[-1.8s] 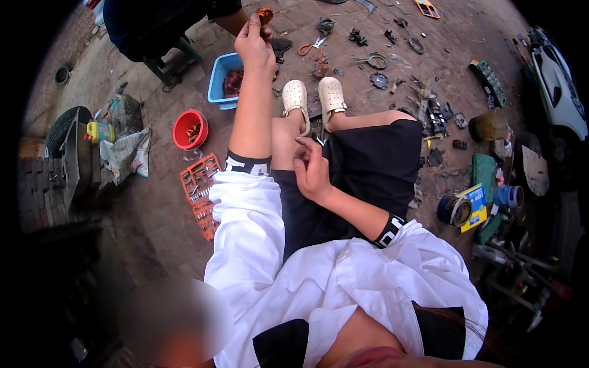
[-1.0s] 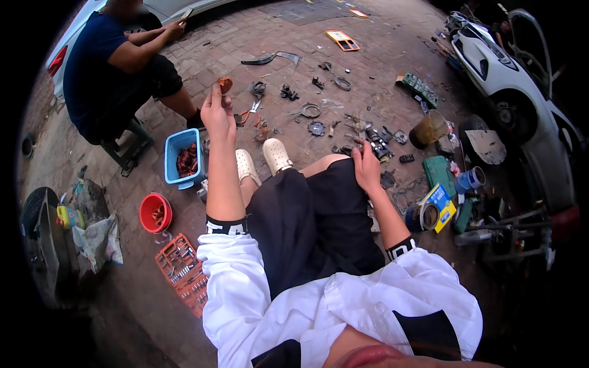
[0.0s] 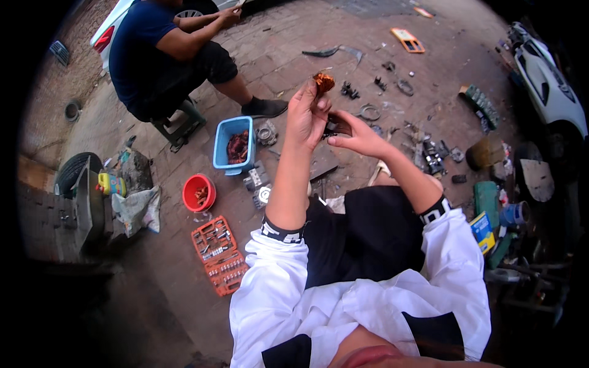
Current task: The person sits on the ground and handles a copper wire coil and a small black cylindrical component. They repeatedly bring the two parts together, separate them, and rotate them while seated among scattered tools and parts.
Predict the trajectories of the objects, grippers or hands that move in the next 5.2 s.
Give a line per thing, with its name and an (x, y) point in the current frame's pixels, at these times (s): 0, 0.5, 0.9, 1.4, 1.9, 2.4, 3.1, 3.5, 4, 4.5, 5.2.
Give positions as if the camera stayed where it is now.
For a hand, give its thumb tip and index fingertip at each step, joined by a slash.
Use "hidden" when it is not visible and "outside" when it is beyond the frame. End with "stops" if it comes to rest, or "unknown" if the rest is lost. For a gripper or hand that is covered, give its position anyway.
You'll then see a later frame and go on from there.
copper wire coil: (323, 83) (343, 96) (329, 96) (324, 101) (334, 111) (281, 97) (264, 97) (285, 97) (265, 97) (257, 94) (251, 100)
black cylindrical component: (331, 127) (348, 127) (361, 126) (343, 145) (353, 125) (362, 136) (346, 159) (354, 122) (370, 119) (345, 149) (355, 144)
left hand: (307, 83)/(317, 84) (329, 92)/(345, 94) (316, 90)/(332, 93) (303, 96)/(325, 94) (316, 107)/(332, 103) (266, 98)/(282, 88) (247, 97)/(259, 98) (270, 97)/(283, 94) (249, 98)/(262, 94) (240, 98)/(252, 92) (236, 102)/(248, 98)
right hand: (330, 139)/(327, 115) (348, 140)/(352, 118) (367, 135)/(359, 115) (348, 160)/(344, 135) (350, 128)/(355, 123) (372, 143)/(347, 129) (354, 168)/(337, 150) (346, 125)/(357, 121) (382, 116)/(358, 111) (355, 160)/(339, 143) (367, 151)/(343, 137)

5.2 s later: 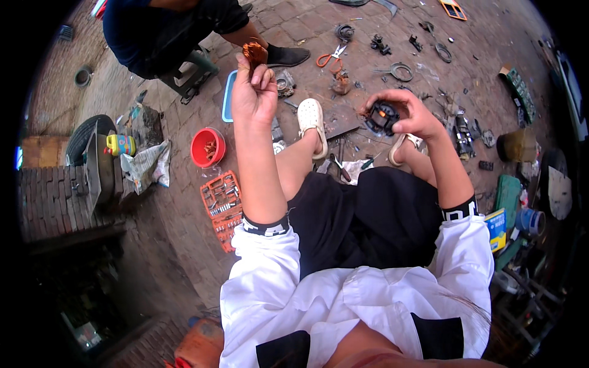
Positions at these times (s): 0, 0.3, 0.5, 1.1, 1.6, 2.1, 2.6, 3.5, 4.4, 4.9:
copper wire coil: (255, 52) (300, 59) (307, 65) (282, 52) (288, 56) (267, 52) (256, 53) (249, 52) (365, 97) (388, 95)
black cylindrical component: (382, 117) (403, 96) (409, 95) (397, 73) (416, 75) (415, 87) (415, 93) (393, 84) hidden hidden
left hand: (237, 56)/(251, 51) (289, 54)/(295, 59) (303, 59)/(303, 62) (264, 55)/(279, 53) (273, 53)/(285, 55) (250, 54)/(264, 54) (238, 57)/(251, 60) (233, 58)/(246, 58) (365, 93)/(363, 94) (393, 88)/(388, 92)
right hand: (395, 130)/(368, 105) (421, 85)/(382, 82) (425, 84)/(386, 86) (386, 75)/(399, 66) (429, 64)/(404, 62) (426, 75)/(399, 77) (426, 77)/(399, 81) (392, 75)/(394, 77) (397, 115)/(401, 115) (388, 75)/(370, 87)

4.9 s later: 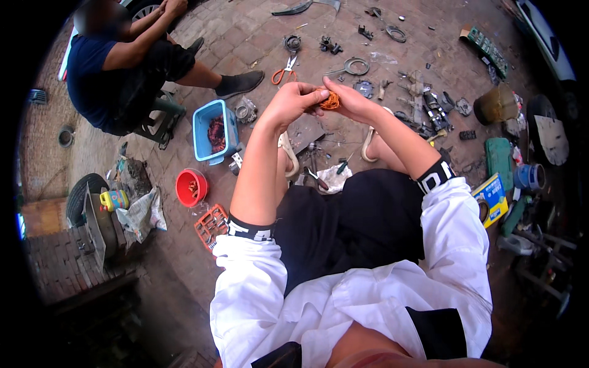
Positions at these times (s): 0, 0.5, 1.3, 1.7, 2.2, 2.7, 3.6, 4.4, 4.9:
copper wire coil: (329, 100) (306, 81) (314, 78) (322, 76) (318, 79) (310, 88) (313, 83) stops
black cylindrical component: hidden (335, 140) (318, 152) (339, 163) (340, 139) (321, 151) (335, 136) (340, 159) (330, 144)
left hand: (327, 94)/(327, 98) (307, 82)/(301, 71) (315, 86)/(310, 71) (314, 88)/(308, 66) (298, 75)/(299, 71) (296, 79)/(296, 81) (314, 88)/(316, 72) (312, 86)/(310, 72) (311, 85)/(309, 72)
right hand: (326, 79)/(313, 97) (322, 87)/(319, 98) (322, 83)/(321, 77) (333, 71)/(328, 79) (330, 77)/(322, 77) (320, 91)/(315, 82) (322, 85)/(324, 81) (323, 74)/(320, 80) (325, 72)/(321, 80)

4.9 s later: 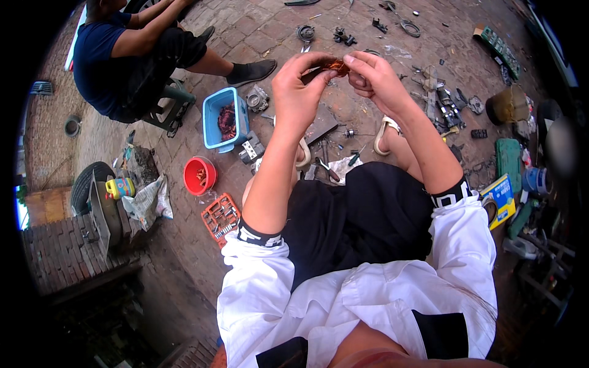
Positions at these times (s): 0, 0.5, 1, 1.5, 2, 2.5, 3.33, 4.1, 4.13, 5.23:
black cylindrical component: (350, 132) (346, 141) (356, 147) (343, 127) (354, 142) (352, 138) (353, 140) (346, 129) (346, 129) (354, 130)
left hand: (331, 72)/(330, 59) (330, 75)/(330, 63) (330, 78)/(329, 64) (328, 75)/(326, 61) (327, 76)/(327, 62) (328, 75)/(327, 64) (318, 66)/(317, 63) (330, 72)/(329, 61) (328, 71)/(328, 61) (315, 62)/(318, 54)
right hand: (347, 60)/(341, 68) (343, 63)/(339, 70) (337, 70)/(335, 70) (337, 73)/(337, 68) (340, 75)/(338, 67) (341, 70)/(338, 67) (340, 67)/(338, 66) (338, 69)/(337, 66) (337, 70)/(336, 66) (335, 63)/(329, 65)

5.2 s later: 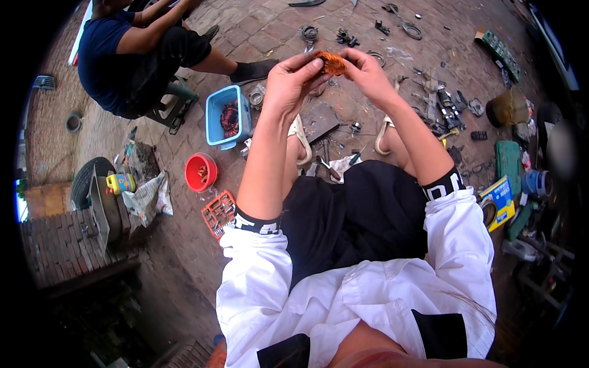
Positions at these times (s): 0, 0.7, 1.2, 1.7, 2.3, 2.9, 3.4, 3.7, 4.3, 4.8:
copper wire coil: (330, 63) (287, 46) (324, 67) (322, 55) (323, 46) (318, 53) (321, 56) (325, 52) (322, 52) (308, 46)
black cylindrical component: (355, 127) (328, 128) (375, 125) (328, 107) (349, 134) (332, 114) (340, 145) (352, 119) (331, 130) (348, 128)
left hand: (319, 60)/(321, 53) (280, 47)/(276, 40) (318, 65)/(316, 56) (312, 55)/(310, 44) (314, 52)/(309, 39) (315, 65)/(308, 44) (316, 70)/(310, 51) (315, 59)/(316, 51) (311, 57)/(317, 53) (298, 51)/(303, 49)
right hand: (337, 61)/(332, 63) (313, 83)/(311, 78) (337, 50)/(336, 45) (327, 55)/(320, 51) (321, 48)/(317, 53) (319, 52)/(320, 59) (321, 57)/(322, 63) (329, 49)/(327, 56) (327, 52)/(325, 53) (323, 58)/(314, 63)

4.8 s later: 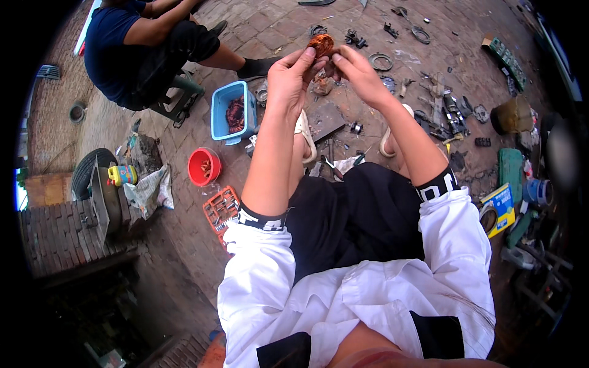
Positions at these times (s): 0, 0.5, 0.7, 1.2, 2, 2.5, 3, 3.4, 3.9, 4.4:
copper wire coil: (320, 45) (305, 48) (319, 55) (342, 103) (294, 60) (342, 76) (295, 56) (328, 85) (330, 57) (347, 71)
black cylindrical component: (356, 128) (336, 103) (343, 121) (357, 124) (346, 118) (351, 105) (330, 105) (332, 103) (336, 100) hidden
left hand: (311, 50)/(316, 48) (303, 52)/(294, 44) (314, 61)/(310, 56) (339, 101)/(339, 99) (290, 56)/(292, 58) (332, 75)/(336, 72) (294, 59)/(289, 53) (325, 85)/(327, 74) (317, 61)/(329, 61) (348, 89)/(341, 70)
right hand: (335, 57)/(325, 62) (325, 68)/(323, 63) (329, 69)/(331, 64) (336, 73)/(336, 65) (321, 76)/(326, 79) (342, 58)/(337, 60) (319, 77)/(319, 74) (336, 67)/(334, 61) (334, 57)/(322, 48) (354, 79)/(340, 61)

